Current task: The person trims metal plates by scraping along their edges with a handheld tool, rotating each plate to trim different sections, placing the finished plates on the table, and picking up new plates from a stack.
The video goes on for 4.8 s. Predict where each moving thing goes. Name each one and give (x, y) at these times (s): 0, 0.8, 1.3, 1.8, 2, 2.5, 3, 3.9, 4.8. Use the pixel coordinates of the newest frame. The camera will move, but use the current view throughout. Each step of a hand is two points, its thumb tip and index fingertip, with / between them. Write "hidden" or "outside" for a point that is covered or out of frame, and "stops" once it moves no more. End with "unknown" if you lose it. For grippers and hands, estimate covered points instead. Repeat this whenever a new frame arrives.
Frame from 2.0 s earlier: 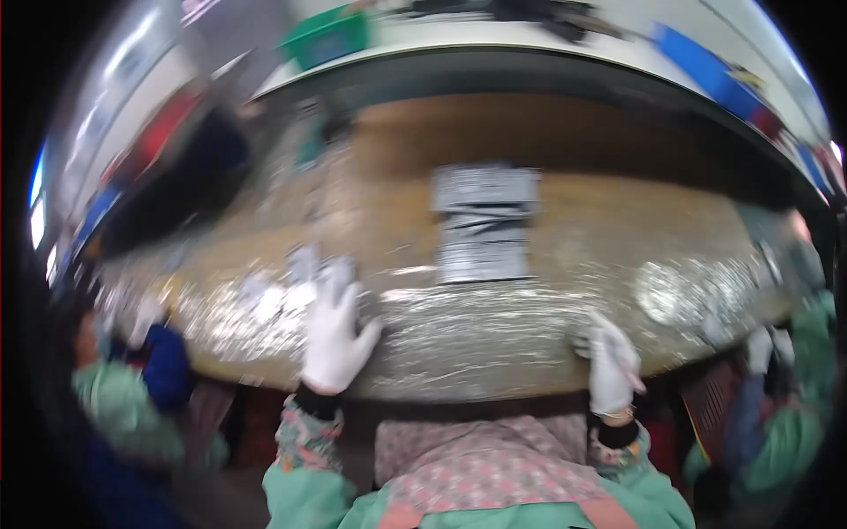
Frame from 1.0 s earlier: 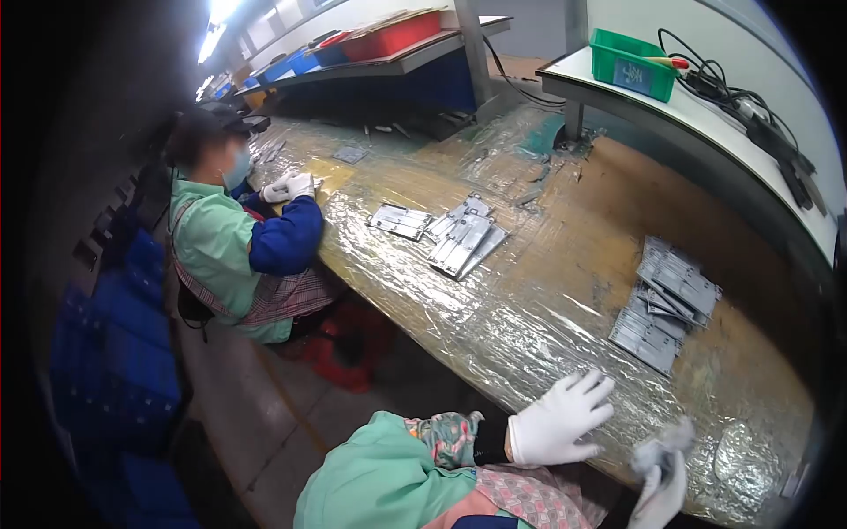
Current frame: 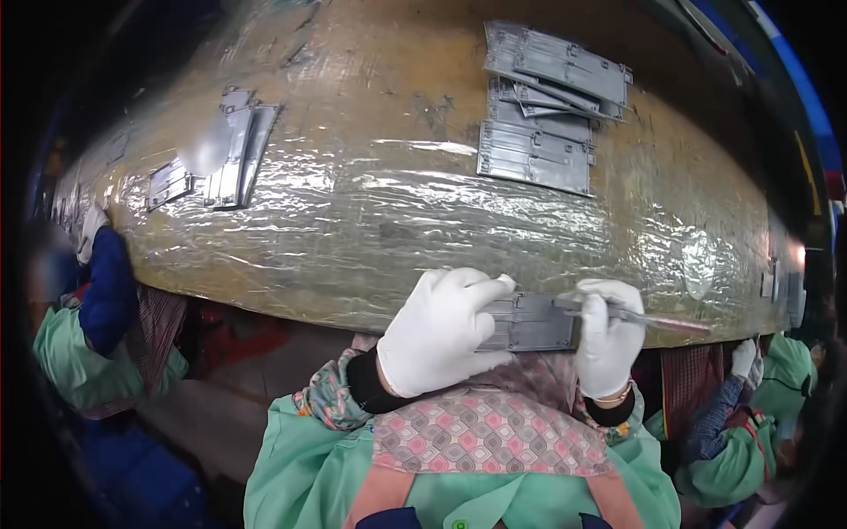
pink-handled scraping tool: (635, 317) (593, 318) (592, 319) (606, 322) (601, 330) (598, 334) (613, 346) (551, 387) (563, 395)
gray metal plate: (516, 323) (500, 320) (497, 323) (503, 324) (503, 324) (505, 326) (507, 319) (510, 319) (525, 327)
left hand: (497, 359)/(469, 340) (499, 356)/(476, 330) (498, 356)/(473, 332) (496, 356)/(472, 335) (496, 353)/(475, 332) (500, 356)/(483, 324) (468, 337)/(461, 321) (485, 346)/(460, 322) (487, 347)/(462, 321)
right hand: (586, 296)/(587, 284) (535, 295)/(535, 283) (539, 296)/(536, 280) (551, 298)/(550, 282) (546, 303)/(546, 288) (541, 306)/(544, 295) (557, 319)/(566, 308) (520, 360)/(511, 341) (536, 370)/(530, 351)

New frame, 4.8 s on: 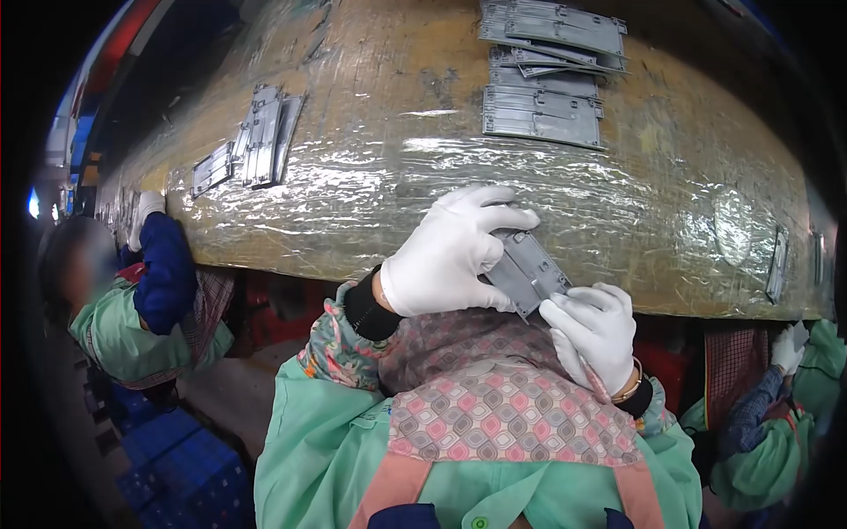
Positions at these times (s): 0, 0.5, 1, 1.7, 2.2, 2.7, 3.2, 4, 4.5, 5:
pink-handled scraping tool: (581, 357) (578, 350) (605, 331) (614, 264) (606, 261) (601, 258) (568, 335) (584, 331) stops
left hand: (501, 302)/(472, 272) (499, 306)/(469, 270) (498, 312)/(477, 277) (510, 317)/(493, 280) (508, 316)/(481, 286) (514, 316)/(501, 274) (519, 307)/(496, 278) (512, 317)/(491, 279) stops
right hand: (554, 330)/(544, 306) (553, 323)/(542, 299) (559, 301)/(560, 278) (566, 258)/(567, 273) (558, 261)/(559, 272) (556, 261)/(556, 271) (552, 318)/(549, 283) (556, 301)/(550, 276) stops

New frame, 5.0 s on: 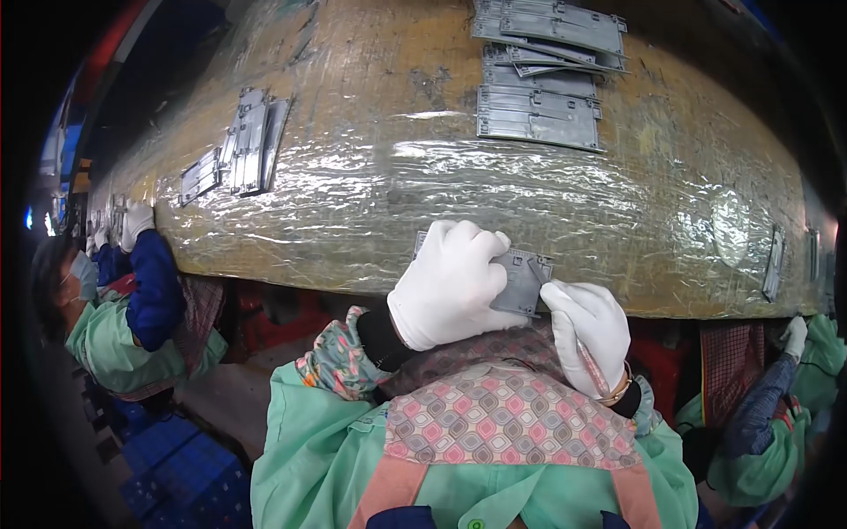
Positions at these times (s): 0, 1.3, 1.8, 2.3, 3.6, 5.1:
pink-handled scraping tool: (577, 344) (573, 302) (573, 301) (581, 308) (599, 190) (588, 177)
gray metal plate: (508, 278) (550, 272) stops
left hand: (513, 323)/(491, 283) (523, 350)/(516, 316) (516, 340)/(516, 314) (520, 343)/(517, 313) (525, 355)/(509, 321) (517, 351)/(511, 317)
right hand: (552, 314)/(547, 289) (550, 277)/(543, 255) (545, 280)/(538, 256) (557, 275)/(553, 250) (555, 184)/(559, 196) (548, 183)/(553, 191)

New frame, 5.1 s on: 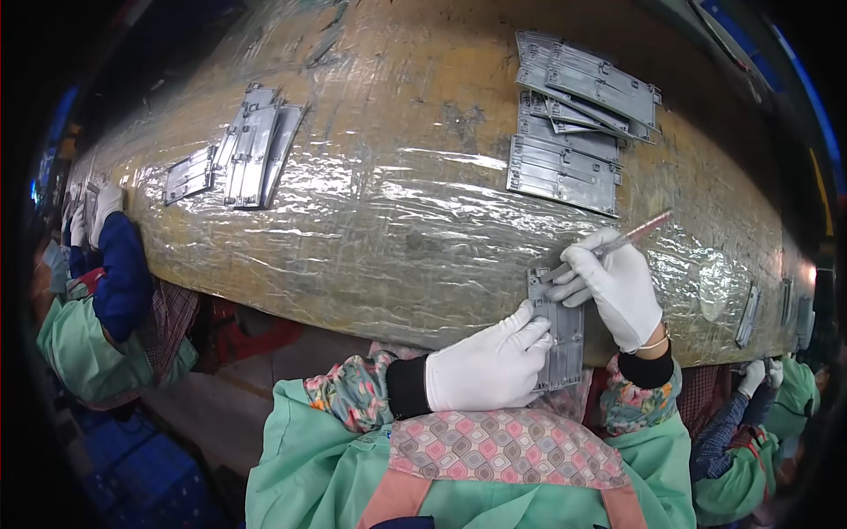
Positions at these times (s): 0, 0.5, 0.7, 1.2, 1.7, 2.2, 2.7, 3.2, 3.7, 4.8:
pink-handled scraping tool: (607, 246) (613, 253) (616, 256) (614, 250) (613, 252) (614, 255) (610, 252) (618, 260) (620, 261) (717, 332)
gray metal plate: (557, 327) (558, 327) (559, 327) (560, 326) (560, 326) (560, 326) (560, 328) (559, 329) (560, 328) (305, 169)
left hand: (518, 398)/(515, 367) (522, 401)/(521, 364) (521, 400)/(521, 365) (523, 398)/(522, 362) (524, 399)/(521, 362) (523, 399)/(527, 360) (524, 399)/(529, 357) (523, 397)/(528, 358) (521, 403)/(523, 370) (480, 318)/(486, 305)
right hand: (570, 248)/(570, 253) (575, 246)/(575, 252) (579, 248)/(578, 254) (574, 247)/(573, 253) (576, 247)/(577, 253) (577, 251)/(578, 255) (575, 246)/(575, 253) (580, 249)/(580, 255) (581, 252)/(581, 258) (724, 315)/(747, 309)

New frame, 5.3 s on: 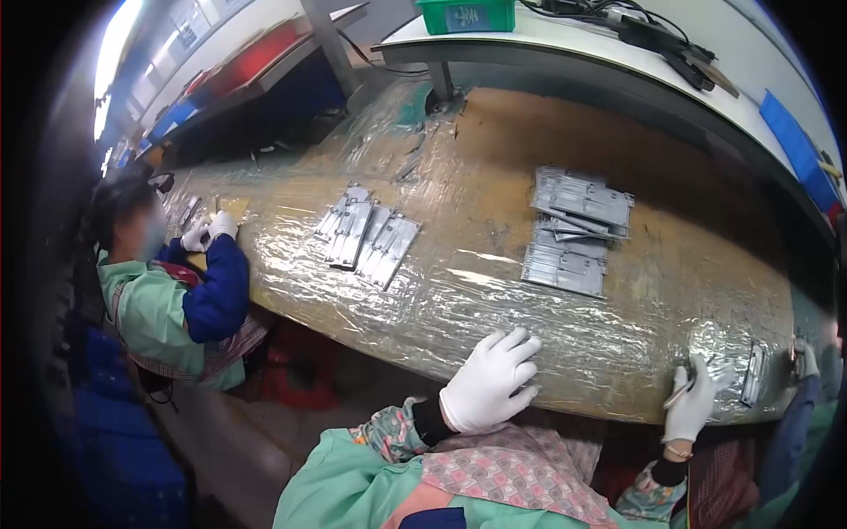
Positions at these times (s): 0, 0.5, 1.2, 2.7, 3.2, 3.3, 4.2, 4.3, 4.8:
pink-handled scraping tool: (686, 387) (590, 417) (648, 384) (592, 376) (601, 378) (601, 375) (592, 378) (584, 414) (550, 429)
gray metal plate: (715, 376) (593, 368) (537, 379) (525, 381) (525, 382) (524, 383) (519, 362) (523, 365) (527, 369)
left hand: (532, 389)/(531, 374) (551, 414)/(557, 362) (511, 405)/(512, 377) (514, 406)/(510, 378) (503, 403)/(499, 378) (499, 405)/(495, 381) (491, 361)/(495, 360) (497, 360)/(499, 362) (506, 395)/(497, 372)
right hand: (687, 370)/(699, 359) (597, 382)/(610, 349) (614, 375)/(616, 363) (551, 365)/(560, 361) (560, 366)/(565, 362) (557, 369)/(561, 364) (552, 376)/(557, 368) (540, 393)/(543, 386) (529, 418)/(525, 395)

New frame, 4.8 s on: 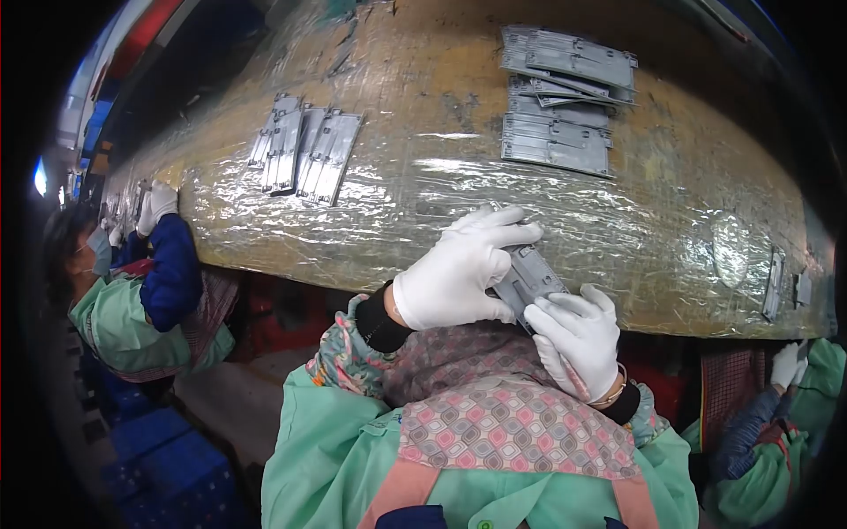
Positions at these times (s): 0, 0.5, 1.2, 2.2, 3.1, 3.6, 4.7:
pink-handled scraping tool: (564, 354) (567, 361) (581, 365) (579, 352) (594, 342) (605, 337) (613, 270)
left hand: (504, 313)/(488, 286) (503, 311)/(521, 272) (504, 313)/(487, 291) (521, 319)/(500, 298) (527, 324)/(498, 307) (525, 324)/(497, 308) (527, 326)/(504, 299)
right hand: (536, 340)/(528, 313) (541, 331)/(529, 309) (559, 343)/(550, 322) (561, 334)/(555, 312) (566, 316)/(568, 300) (574, 316)/(573, 305) (583, 263)/(579, 279)

